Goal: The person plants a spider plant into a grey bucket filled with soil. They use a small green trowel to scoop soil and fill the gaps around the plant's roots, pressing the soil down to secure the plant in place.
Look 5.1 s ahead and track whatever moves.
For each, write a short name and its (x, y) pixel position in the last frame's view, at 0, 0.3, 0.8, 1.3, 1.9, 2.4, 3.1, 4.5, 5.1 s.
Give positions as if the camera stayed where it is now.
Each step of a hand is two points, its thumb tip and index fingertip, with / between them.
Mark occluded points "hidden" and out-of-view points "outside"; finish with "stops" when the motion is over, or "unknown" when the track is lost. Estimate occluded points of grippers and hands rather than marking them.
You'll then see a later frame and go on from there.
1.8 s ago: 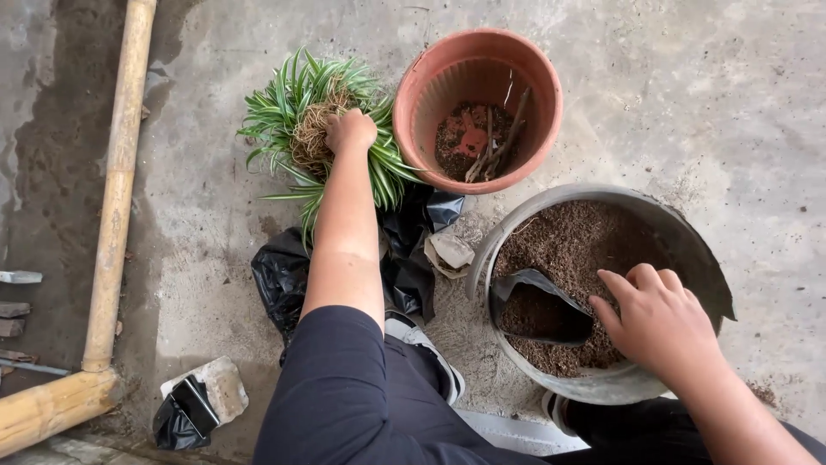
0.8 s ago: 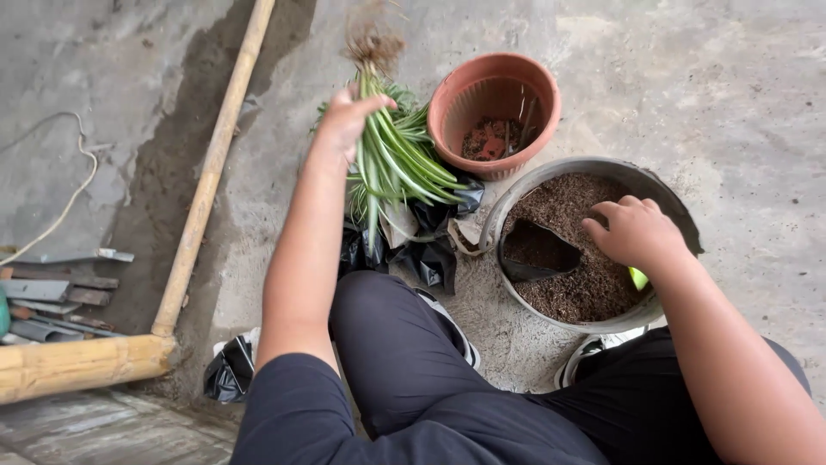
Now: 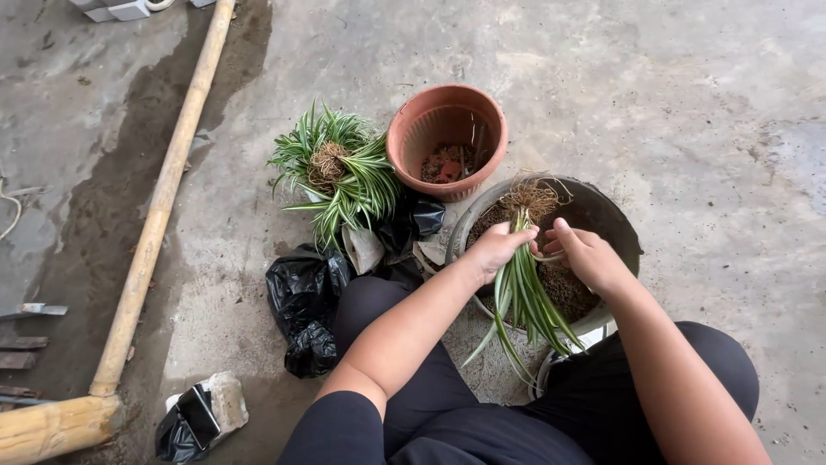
spider plant with striped leaves and bare roots: (524, 265) (525, 263) (540, 258) (543, 248) (573, 244) (541, 254) (538, 276) (532, 292) (527, 285)
left hand: (533, 231)/(533, 240) (536, 233)/(533, 242) (538, 227)/(538, 229) (541, 224)/(538, 230) (474, 241)/(480, 231) (444, 261)/(471, 259) (458, 251)/(463, 256) (484, 284)/(487, 225) (509, 280)/(512, 240)
right hand: (557, 219)/(552, 239) (523, 264)/(542, 252) (513, 272)/(544, 231) (539, 269)/(547, 234) (579, 265)/(576, 238) (544, 271)/(538, 243) (545, 290)/(534, 267) (499, 267)/(508, 259) (503, 274)/(520, 254)

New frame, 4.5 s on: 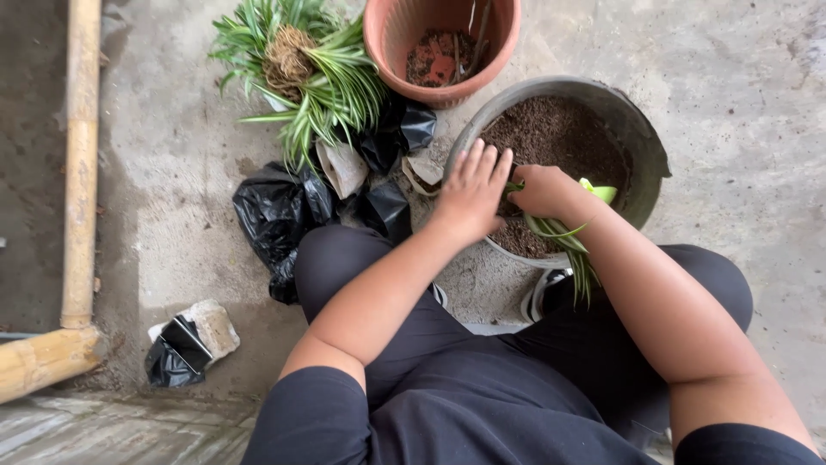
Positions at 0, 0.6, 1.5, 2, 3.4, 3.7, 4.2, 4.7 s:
spider plant with striped leaves and bare roots: (545, 222) (542, 216) (535, 203) (548, 187) (533, 153) (529, 145) (527, 142) (522, 140)
small green trowel: (598, 192) (598, 192) (598, 192) hidden (609, 140) (602, 121) (580, 141) (580, 156)
left hand: (497, 219)/(506, 147) (521, 209)/(529, 163) (526, 195)/(545, 160) (530, 185)/(548, 164) (530, 163)/(533, 143) (525, 156)/(524, 172) (525, 150)/(535, 164) (526, 146)/(535, 166)
right hand: (509, 193)/(519, 183) (517, 205)/(535, 179) (548, 209)/(540, 188) (620, 138)/(608, 110) (618, 166)/(628, 168) (620, 154)/(624, 155) (602, 158)/(599, 158) (590, 173)/(593, 172)

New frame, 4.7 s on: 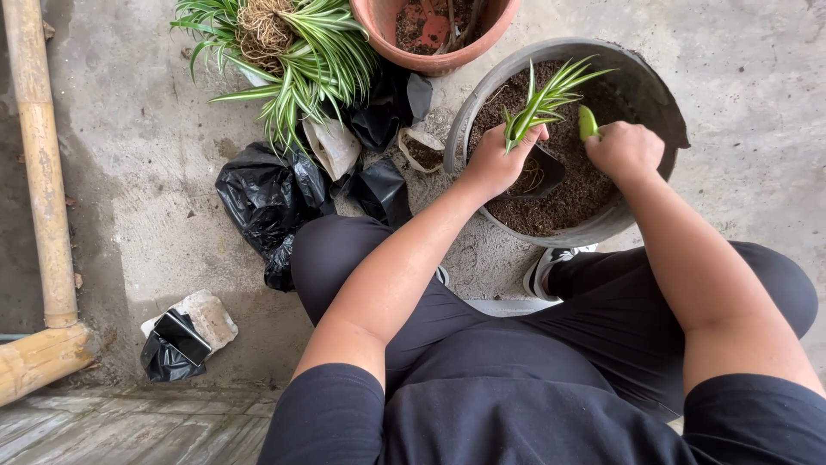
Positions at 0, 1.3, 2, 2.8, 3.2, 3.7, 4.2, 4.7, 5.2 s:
spider plant with striped leaves and bare roots: (533, 114) (537, 115) (530, 110) (538, 121) (541, 133) (534, 127) (534, 122) (533, 127) (534, 129)
small green trowel: (587, 124) (612, 159) (570, 187) (548, 176) (546, 182) (545, 180) (606, 139) (620, 129) (588, 135)
left hand: (539, 121)/(546, 142) (539, 134)/(542, 149) (534, 122)/(535, 143) (537, 133)/(538, 147) (539, 144)/(541, 146) (536, 138)/(531, 156) (531, 141)/(532, 149) (529, 146)/(532, 153) (529, 142)/(530, 157)
right hand: (598, 143)/(599, 141) (633, 177)/(620, 174) (593, 202)/(584, 194) (567, 193)/(568, 181) (562, 197)/(562, 188) (564, 191)/(564, 183) (655, 144)/(649, 135) (634, 159)/(639, 162) (597, 147)/(597, 150)

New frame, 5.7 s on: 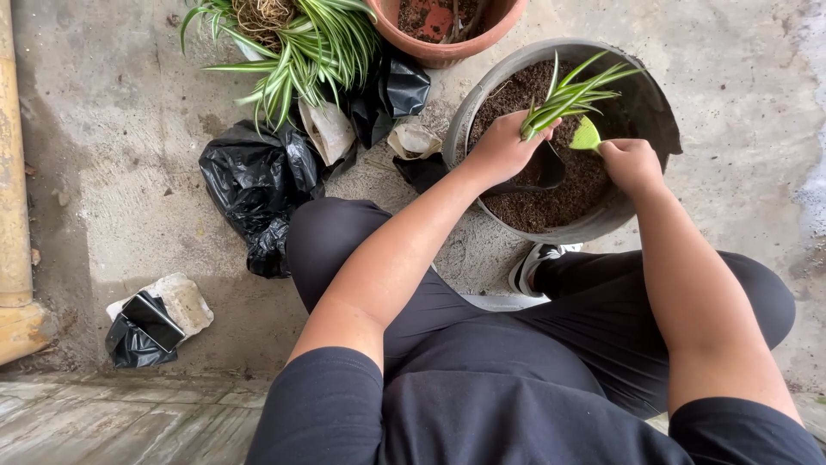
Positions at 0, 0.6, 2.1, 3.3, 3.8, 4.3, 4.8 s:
spider plant with striped leaves and bare roots: (556, 106) (550, 103) (571, 116) (561, 128) (552, 129) stops
small green trowel: (586, 137) (603, 146) (526, 193) (532, 194) (530, 195) (540, 186) (552, 175)
left hand: (555, 117)/(545, 144) (552, 114)/(537, 143) (560, 131)/(556, 148) (554, 138)/(554, 148) (550, 139)/(553, 137) (543, 133)/(545, 125) (545, 136)/(547, 133)
right hand: (602, 153)/(597, 149) (622, 163)/(616, 166) (534, 206)/(546, 201) (558, 195)/(577, 213) (554, 197)/(566, 207) (566, 183)/(574, 191) (568, 178)/(576, 180)

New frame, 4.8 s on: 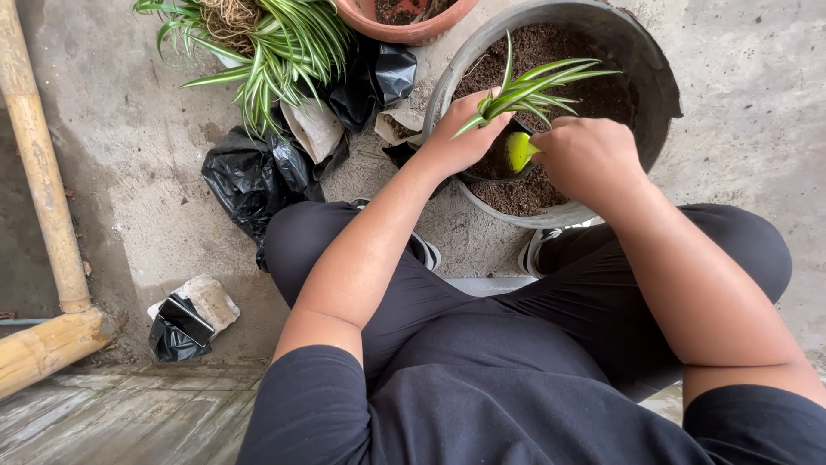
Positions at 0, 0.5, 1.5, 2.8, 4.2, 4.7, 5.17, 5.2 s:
spider plant with striped leaves and bare roots: (511, 97) (533, 158) (539, 207) (532, 212) (531, 215) stops
small green trowel: (520, 151) (537, 126) (518, 119) (573, 95) (493, 133) (480, 139) (484, 129) (482, 131)
left hand: (506, 110)/(512, 106) (517, 144)/(523, 140) (528, 189)/(532, 187) (522, 191)/(525, 198) (510, 189)/(520, 199) (518, 193)/(514, 206) (514, 191)/(523, 200) (515, 190)/(524, 199)
right hand: (536, 153)/(547, 153) (565, 137)/(559, 137) (586, 131)/(554, 125) (600, 110)/(597, 116) (534, 159)/(530, 148) (515, 154)/(514, 154) (520, 150)/(520, 148) (517, 149)/(516, 148)

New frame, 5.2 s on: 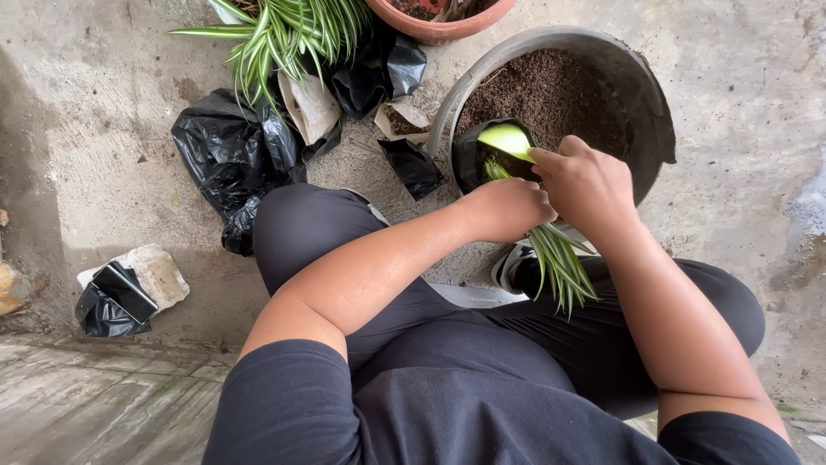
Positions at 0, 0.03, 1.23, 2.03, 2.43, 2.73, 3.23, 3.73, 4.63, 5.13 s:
small green trowel: (507, 141) (504, 142) (602, 115) (576, 129) (597, 128) (597, 135) (549, 148) (537, 147) (510, 156) (503, 151)
right hand: (540, 169)/(539, 167) (536, 167)/(535, 165) (610, 134)/(617, 144) (600, 144)/(594, 142) (626, 147)/(616, 144) (626, 158)/(611, 153) (576, 174)/(564, 165) (563, 180)/(561, 164) (549, 176)/(535, 175) (539, 170)/(527, 166)

